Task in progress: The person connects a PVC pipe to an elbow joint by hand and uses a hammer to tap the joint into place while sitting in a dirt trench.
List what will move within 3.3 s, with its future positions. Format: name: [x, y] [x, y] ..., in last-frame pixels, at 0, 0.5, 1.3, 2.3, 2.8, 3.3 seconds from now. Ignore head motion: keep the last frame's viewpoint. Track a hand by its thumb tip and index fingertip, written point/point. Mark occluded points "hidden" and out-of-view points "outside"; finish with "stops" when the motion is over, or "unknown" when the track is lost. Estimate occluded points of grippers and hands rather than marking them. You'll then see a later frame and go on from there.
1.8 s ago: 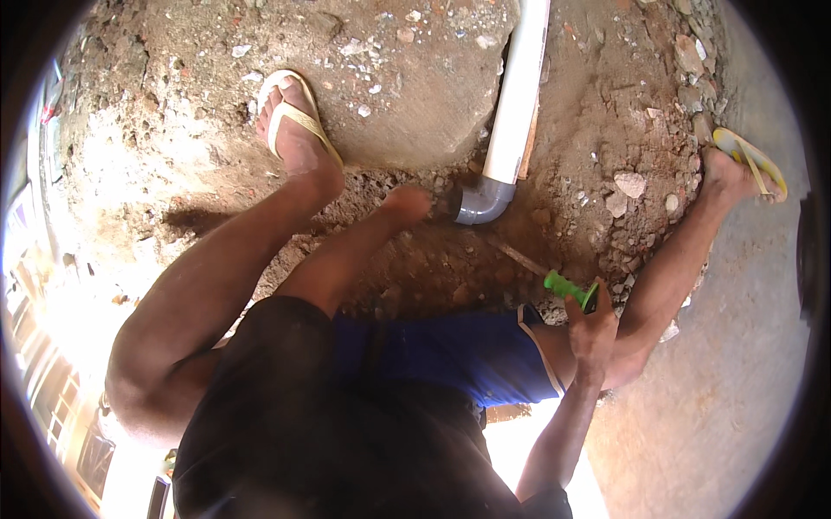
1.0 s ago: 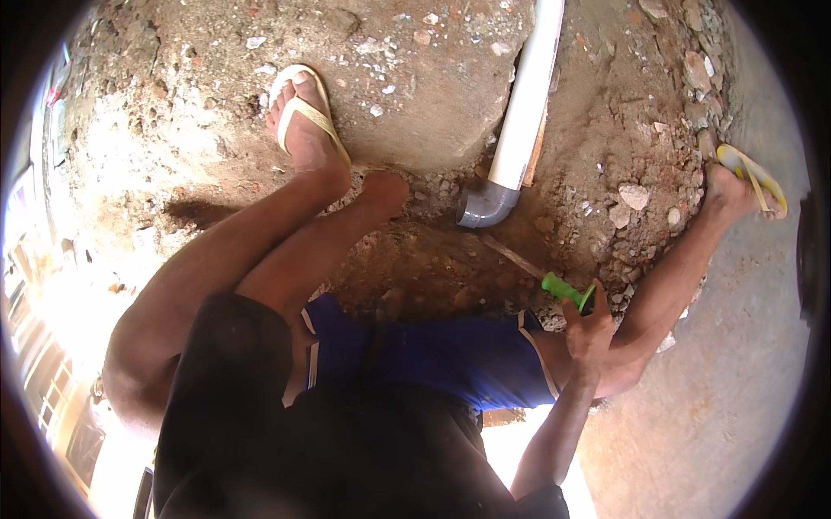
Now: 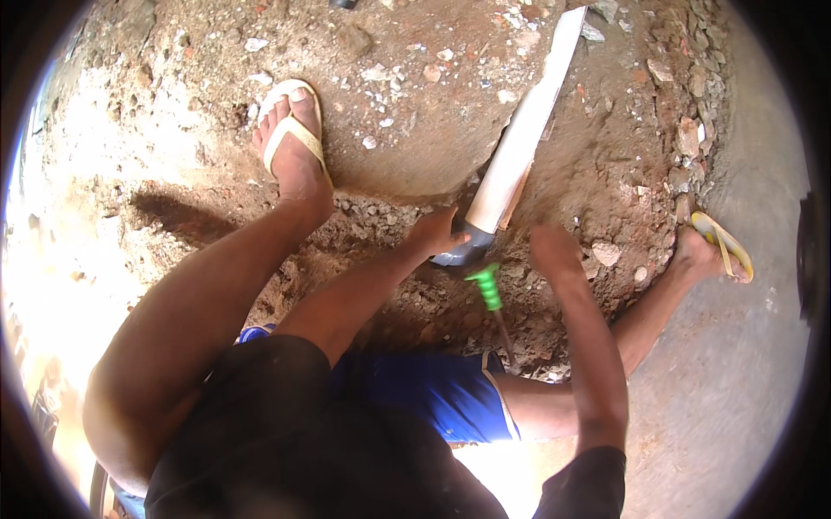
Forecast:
hammer with wooden handle: [515, 199] [510, 203] [566, 160] [462, 36] stops
white PVC pipe with grey elbow: [525, 134] [521, 120] [514, 116] [494, 133] [493, 131] [484, 145]
left hand: [468, 237]/[451, 207] [460, 243]/[451, 226] [458, 255]/[449, 228] [461, 270]/[443, 230] [455, 275]/[442, 230] [426, 240]/[437, 226]
right hand: [536, 238]/[538, 231] [520, 169]/[519, 173] [579, 145]/[585, 142] [457, 207]/[459, 214] [452, 211]/[455, 215] [486, 261]/[487, 248]

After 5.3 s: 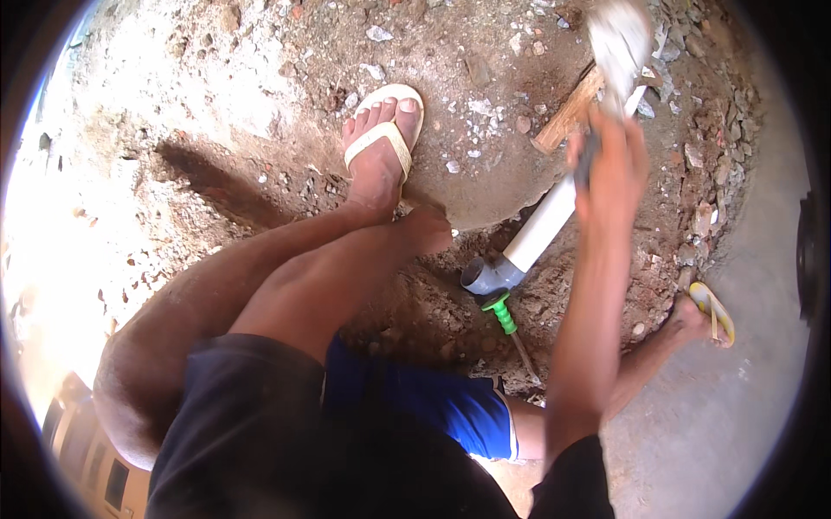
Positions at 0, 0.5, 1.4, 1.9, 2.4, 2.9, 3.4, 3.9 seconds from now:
metal hand trowel: [610, 91] [520, 259] [496, 248] [491, 259] [493, 250] [472, 266] [472, 307] [462, 292]
left hand: [442, 262]/[450, 256] [361, 130]/[382, 112] [419, 108]/[404, 99] [414, 115]/[410, 100] [417, 112]/[409, 99] [418, 109]/[407, 98] [407, 111]/[400, 96] [411, 113]/[405, 95]
right hand: [595, 110]/[595, 107] [544, 279]/[541, 274] [520, 247]/[521, 247] [511, 262]/[506, 256] [517, 255]/[516, 254] [493, 282]/[502, 277] [492, 329]/[504, 328] [473, 303]/[483, 304]

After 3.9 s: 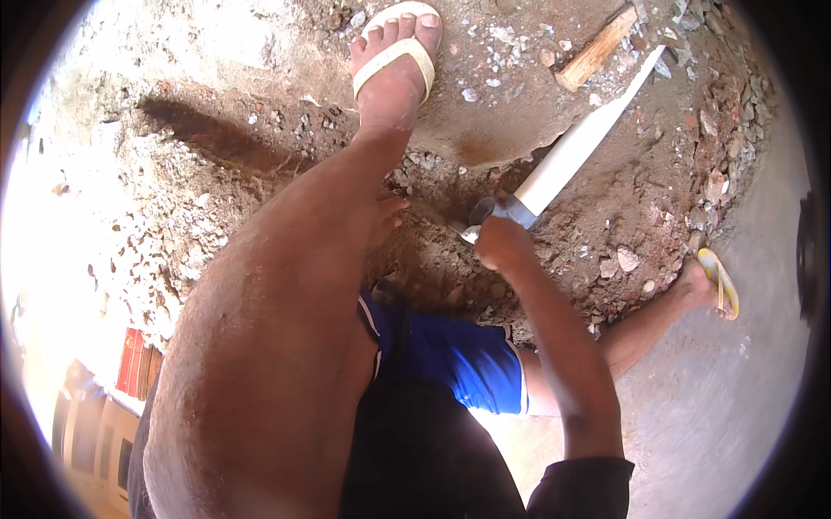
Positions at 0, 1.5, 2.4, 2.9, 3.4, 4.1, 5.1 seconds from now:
metal hand trowel: [471, 234] [475, 231] [475, 241] [464, 234] [466, 226] [511, 183] [492, 202]
right hand: [483, 246]/[493, 247] [490, 252]/[499, 241] [492, 249]/[501, 243] [479, 241]/[485, 242] [482, 231]/[489, 233] [521, 185]/[532, 193] [517, 198]/[527, 197]

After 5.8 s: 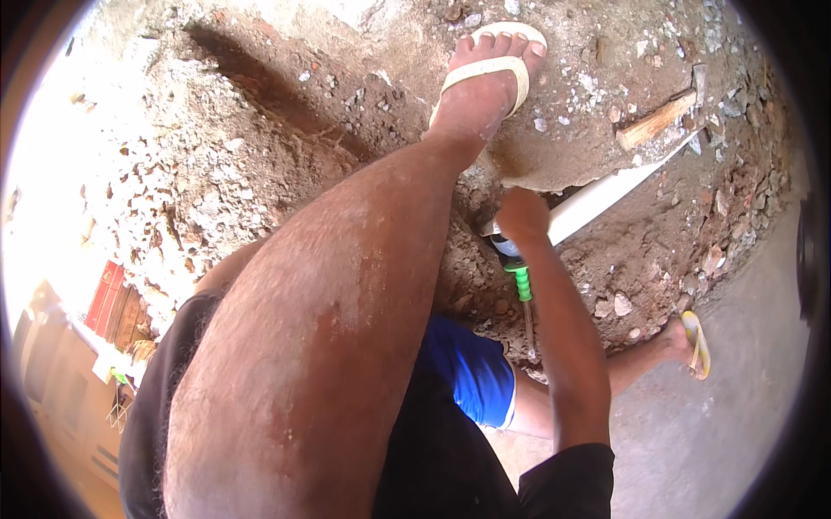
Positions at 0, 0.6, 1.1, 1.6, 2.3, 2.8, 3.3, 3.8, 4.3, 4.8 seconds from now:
metal hand trowel: [490, 224] [497, 230] [503, 234] [536, 239] [508, 231] [450, 201] [496, 219] [467, 212] [447, 198] [519, 222]
left hand: [518, 67]/[532, 46] [517, 66]/[530, 41] [522, 65]/[528, 42] [518, 59]/[527, 35] [517, 62]/[522, 38] [553, 77]/[541, 55] [575, 133]/[563, 114] [524, 48]/[504, 33] stops
right hand: [502, 210]/[508, 214] [493, 225]/[496, 226] [510, 248]/[521, 247] [551, 266]/[561, 263] [515, 244]/[521, 248] [450, 245]/[460, 235] [459, 223]/[465, 215] [439, 244]/[452, 228] [426, 234]/[439, 212] [388, 241]/[401, 220]

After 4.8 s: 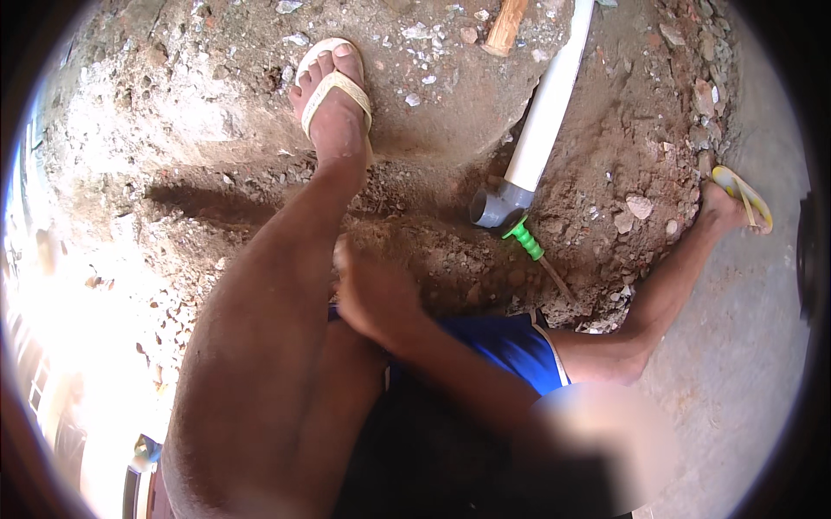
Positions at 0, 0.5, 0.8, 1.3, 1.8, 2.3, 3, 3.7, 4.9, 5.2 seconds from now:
chisel with green grip: [534, 249] [534, 249] [534, 249] [534, 249] [531, 228] [556, 271] [544, 305] [453, 161] [464, 188] [454, 193]
hammer with wooden handle: [508, 21] [508, 21] [508, 21] [508, 21] outside [614, 254] [578, 297] [574, 303] [726, 276] [515, 221]
metal hand trowel: [480, 195] [557, 180] [594, 168] [581, 169] stops
left hand: [347, 59]/[333, 55] [348, 56]/[333, 55] [353, 87]/[359, 72] [466, 41]/[479, 31] [537, 25]/[506, 8] [535, 312]/[572, 255] [535, 327]/[504, 278] [473, 166]/[462, 146] [472, 204]/[458, 187] [465, 206]/[448, 192]
right hand: [349, 281]/[354, 257] [557, 225]/[563, 214] [607, 199]/[603, 193] [555, 223]/[570, 214] [533, 241]/[538, 226] [635, 261]/[576, 197] [564, 290]/[555, 252] [571, 294]/[575, 280] [652, 245]/[689, 229] [512, 255]/[528, 230]

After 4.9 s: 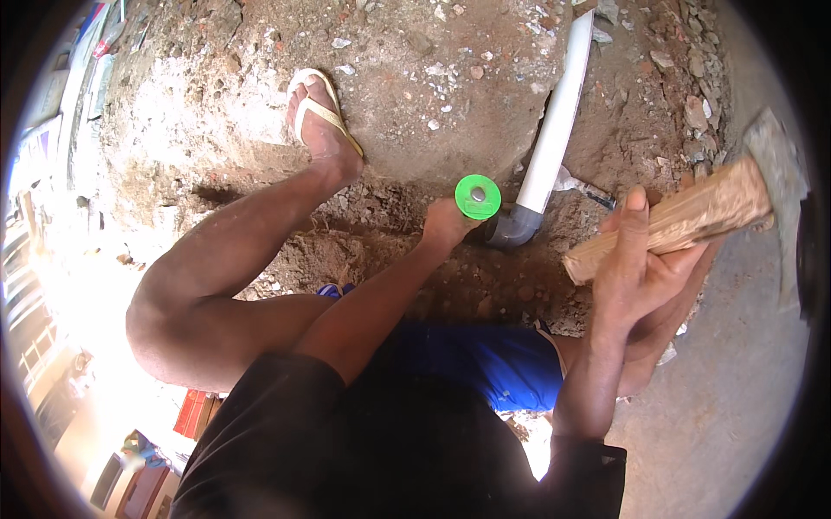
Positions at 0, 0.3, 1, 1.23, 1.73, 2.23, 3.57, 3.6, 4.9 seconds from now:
chisel with green grip: [476, 205] [468, 210] [453, 248] [456, 217] [444, 200] [475, 200] [480, 213] [479, 213] [483, 245]
hammer with wooden handle: [695, 214] [516, 224] [540, 238] [540, 244] [538, 244] [557, 238] [751, 205] [748, 196] [646, 160]
left hand: [484, 222]/[473, 207] [478, 224]/[464, 212] [458, 256]/[458, 241] [463, 230]/[457, 215] [461, 209]/[453, 196] [486, 217]/[476, 201] [485, 232]/[475, 216] [485, 232]/[475, 217] [480, 253]/[479, 241]
right hand: [618, 202]/[653, 187] [515, 255]/[529, 233] [524, 267]/[531, 251] [523, 268]/[530, 254] [519, 269]/[528, 253] [539, 255]/[549, 247] [746, 158]/[761, 124] [737, 149]/[750, 121] [580, 176]/[597, 158]

